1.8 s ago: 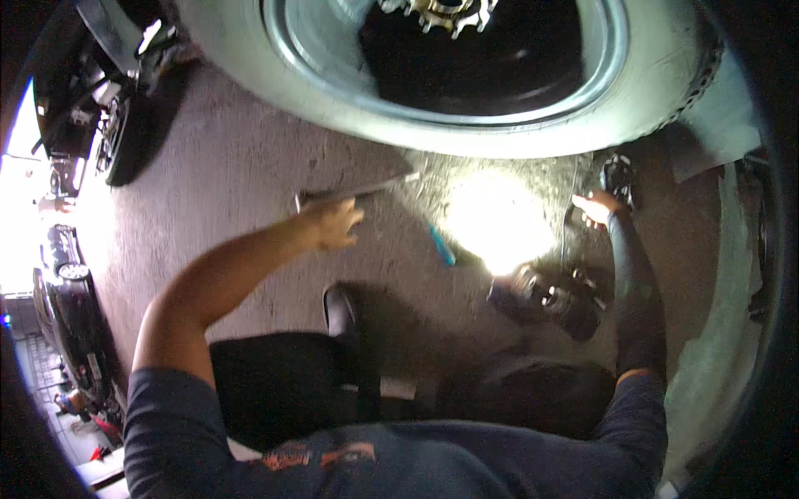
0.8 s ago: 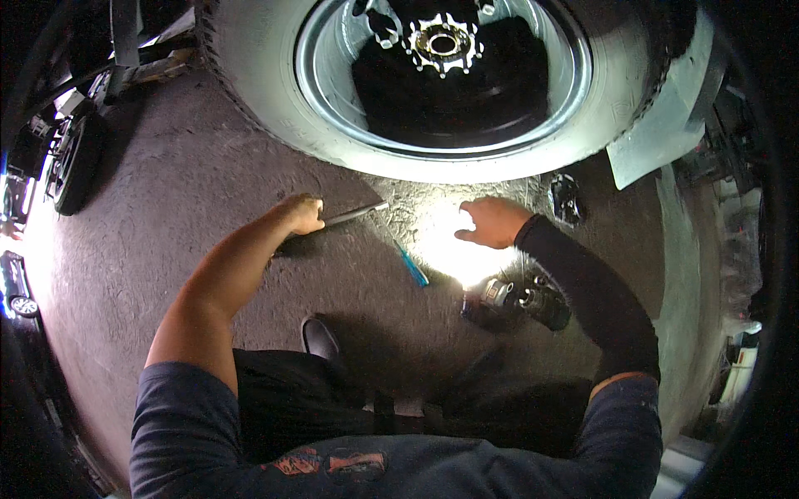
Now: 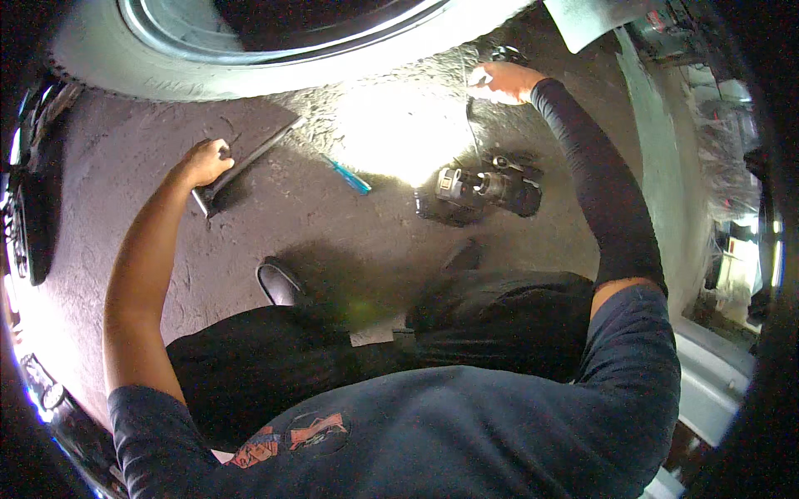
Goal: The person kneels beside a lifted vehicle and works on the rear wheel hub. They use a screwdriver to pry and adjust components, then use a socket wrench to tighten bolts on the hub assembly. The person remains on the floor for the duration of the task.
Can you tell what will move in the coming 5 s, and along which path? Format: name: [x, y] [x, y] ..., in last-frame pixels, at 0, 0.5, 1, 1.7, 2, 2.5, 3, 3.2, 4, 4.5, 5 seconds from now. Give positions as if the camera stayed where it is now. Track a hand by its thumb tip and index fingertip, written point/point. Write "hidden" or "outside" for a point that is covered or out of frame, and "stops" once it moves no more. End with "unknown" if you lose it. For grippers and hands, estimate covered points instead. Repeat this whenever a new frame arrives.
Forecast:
ratchet wrench with black grip: [513, 166] [511, 166] [511, 167] [537, 223] [531, 234] [533, 87] [322, 0] [283, 47] [269, 29] [289, 27] [284, 36]
long metal socket: hidden [214, 165] [264, 157] [332, 136] [378, 126] [480, 112] outside outside outside [278, 1] [274, 2]
left hand: [231, 164]/[224, 151] [219, 176]/[212, 162] [268, 171]/[263, 153] [280, 166]/[275, 147] [296, 162]/[293, 142] [469, 133]/[451, 106] outside outside outside [271, 4]/[277, 5] [276, 8]/outside
right hand: [479, 99]/[476, 92] [516, 181]/[516, 161] [507, 181]/[511, 178] [520, 233]/[527, 233] [519, 233]/[523, 238] [510, 101]/[512, 88] outside outside/[318, 35] outside outside/[313, 14] outside/[298, 14]

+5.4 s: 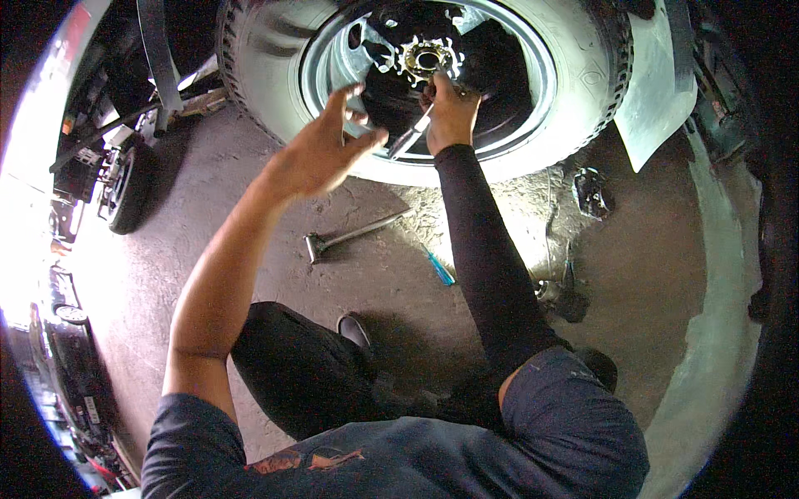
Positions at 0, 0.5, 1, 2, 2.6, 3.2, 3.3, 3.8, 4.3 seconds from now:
ratchet wrench with black grip: [415, 128] [396, 109] [395, 109] [387, 89] [390, 102] [390, 101] [423, 76] [384, 120] [378, 93]
long metal socket: [436, 82] hidden hidden hidden hidden hidden hidden [422, 92] [423, 85]
left hand: [380, 133]/[356, 86] [383, 179]/[363, 133] [386, 154]/[372, 116] [396, 95]/[382, 93] [387, 146]/[380, 129] [363, 146]/[349, 110] [361, 146]/[345, 112] [358, 149]/[346, 115] [364, 152]/[350, 118]
right hand: [434, 75]/[437, 81] [407, 53]/[434, 55] [403, 52]/[430, 55] [403, 55]/[401, 63] [407, 53]/[410, 57] [409, 50]/[410, 59] [410, 62]/[419, 66] [426, 80]/[425, 88] [428, 74]/[425, 82]

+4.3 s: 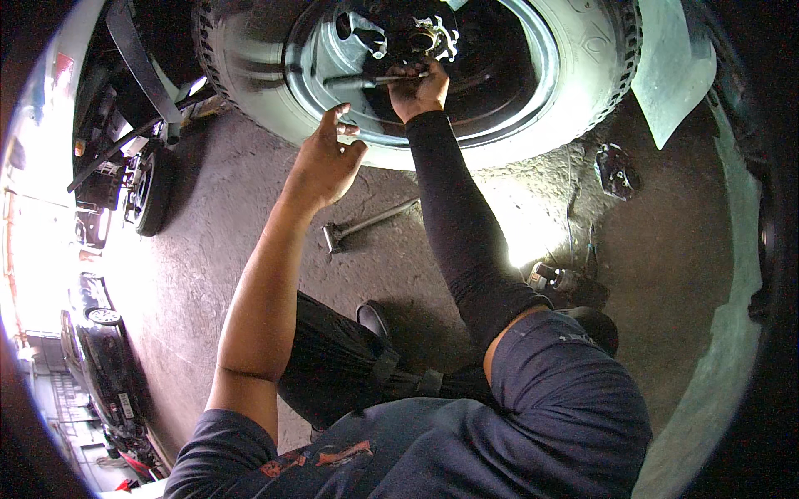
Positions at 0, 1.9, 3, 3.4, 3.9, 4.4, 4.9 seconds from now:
ratchet wrench with black grip: [375, 80] [396, 103] [379, 83] [392, 86] [365, 123] [353, 155] [352, 148]
left hand: [360, 144]/[345, 110] [400, 115]/[386, 90] [400, 91]/[392, 60] [423, 92]/[401, 87] [408, 130]/[377, 130] [387, 154]/[368, 157] [381, 145]/[366, 146]
right hand: [425, 55]/[422, 64] [410, 64]/[403, 69] [423, 50]/[404, 48] [433, 65]/[422, 69] [412, 69]/[408, 75] [433, 60]/[424, 71] [426, 61]/[420, 64]

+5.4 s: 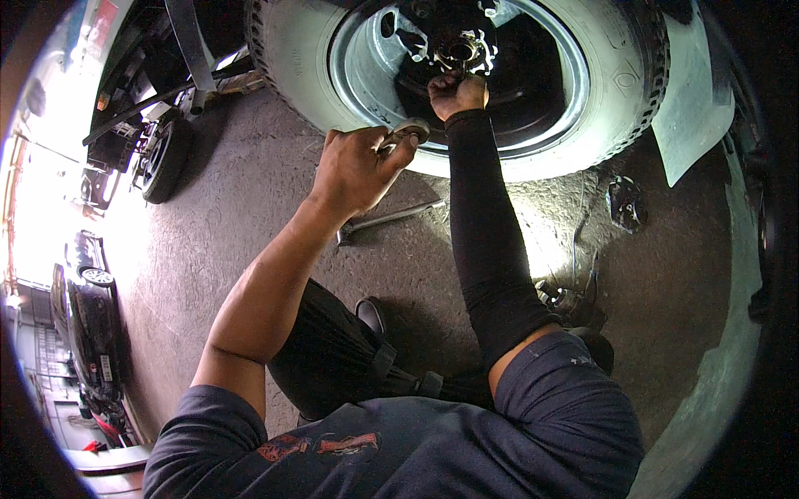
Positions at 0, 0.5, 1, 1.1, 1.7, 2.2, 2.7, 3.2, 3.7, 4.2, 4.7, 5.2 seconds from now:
ratchet wrench with black grip: [386, 141] [389, 140] [391, 139] [392, 140] [394, 141] [395, 141] [396, 141] [395, 142] [394, 142] [394, 143] [368, 103] [365, 101]
long metal socket: [454, 79] [455, 79] [456, 79] [457, 78] [457, 81] [455, 80] [457, 78] [459, 78] [460, 77] [465, 81] [439, 102] [424, 119]
small dark hub bolt: hidden hidden hidden hidden hidden hidden hidden hidden hidden hidden [426, 94] [406, 115]
left hand: [414, 142]/[397, 142] [414, 140]/[394, 145] [418, 139]/[404, 139] [420, 139]/[404, 142] [422, 142]/[401, 146] [422, 140]/[398, 150] [425, 141]/[400, 149] [425, 142]/[398, 153] [422, 143]/[398, 150] [418, 143]/[400, 146] [405, 115]/[387, 115] [400, 109]/[386, 111]
right hand: [466, 70]/[457, 70] [468, 67]/[456, 61] [462, 71]/[455, 72] [464, 67]/[455, 71] [466, 70]/[459, 74] [464, 71]/[457, 74] [471, 69]/[460, 73] [465, 65]/[458, 69] [466, 65]/[458, 61] [469, 65]/[461, 64] [436, 87]/[434, 100] [415, 102]/[414, 113]

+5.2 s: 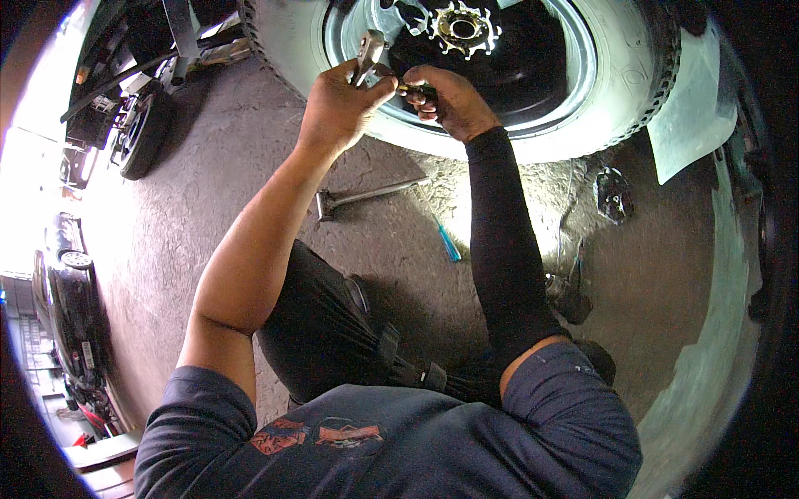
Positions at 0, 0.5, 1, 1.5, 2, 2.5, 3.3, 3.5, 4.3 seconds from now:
ratchet wrench with black grip: [360, 71] [372, 69] [392, 93] [340, 127] [366, 117] [343, 128] [341, 126] [343, 126] [355, 125]
long metal socket: [421, 94] [444, 94] [474, 117] [498, 137] [517, 155] [460, 33] [458, 30] [459, 32] [465, 45]
small dark hub bolt: [402, 89] [403, 81] [422, 100] [368, 133] hidden hidden hidden [362, 129] [370, 130]
left hand: [397, 81]/[381, 83] [394, 82]/[378, 91] [424, 101]/[408, 104] [370, 134]/[357, 135] [390, 131]/[375, 136] [362, 142]/[351, 145] [357, 143]/[350, 144] [360, 143]/[352, 144] [372, 141]/[360, 137]
right hand: [413, 75]/[410, 87] [432, 78]/[423, 87] [485, 156]/[483, 160] [611, 210]/[613, 217] [516, 161]/[514, 165] [470, 28]/[459, 25] [462, 24]/[457, 20] [460, 23]/[457, 15] [463, 60]/[463, 36]

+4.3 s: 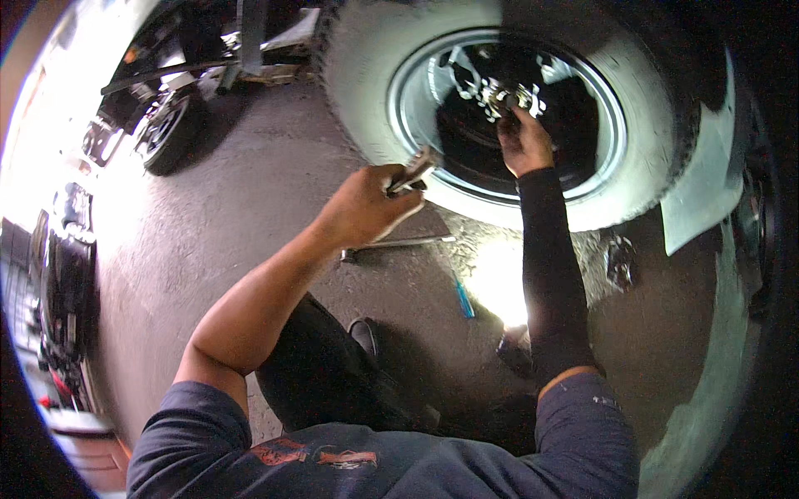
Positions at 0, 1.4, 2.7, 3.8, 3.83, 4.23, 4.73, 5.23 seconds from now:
ratchet wrench with black grip: [406, 178] [405, 178] [409, 179] [403, 181] [402, 182] [424, 154] [456, 161] [451, 136]
long metal socket: [507, 114] [510, 105] [498, 102] [500, 103] [500, 103] [500, 104] [494, 105] [494, 100]
left hand: [421, 198]/[407, 191] [417, 197]/[410, 192] [419, 196]/[413, 195] [417, 199]/[407, 193] [417, 199]/[406, 193] [452, 146]/[430, 160] [484, 157]/[452, 180] [481, 136]/[449, 139]
right hand: [503, 127]/[506, 104] [516, 96]/[511, 95] [510, 93]/[501, 100] [504, 89]/[506, 100] [505, 90]/[505, 102] [509, 92]/[497, 88] [498, 93]/[494, 96] [505, 87]/[493, 89]

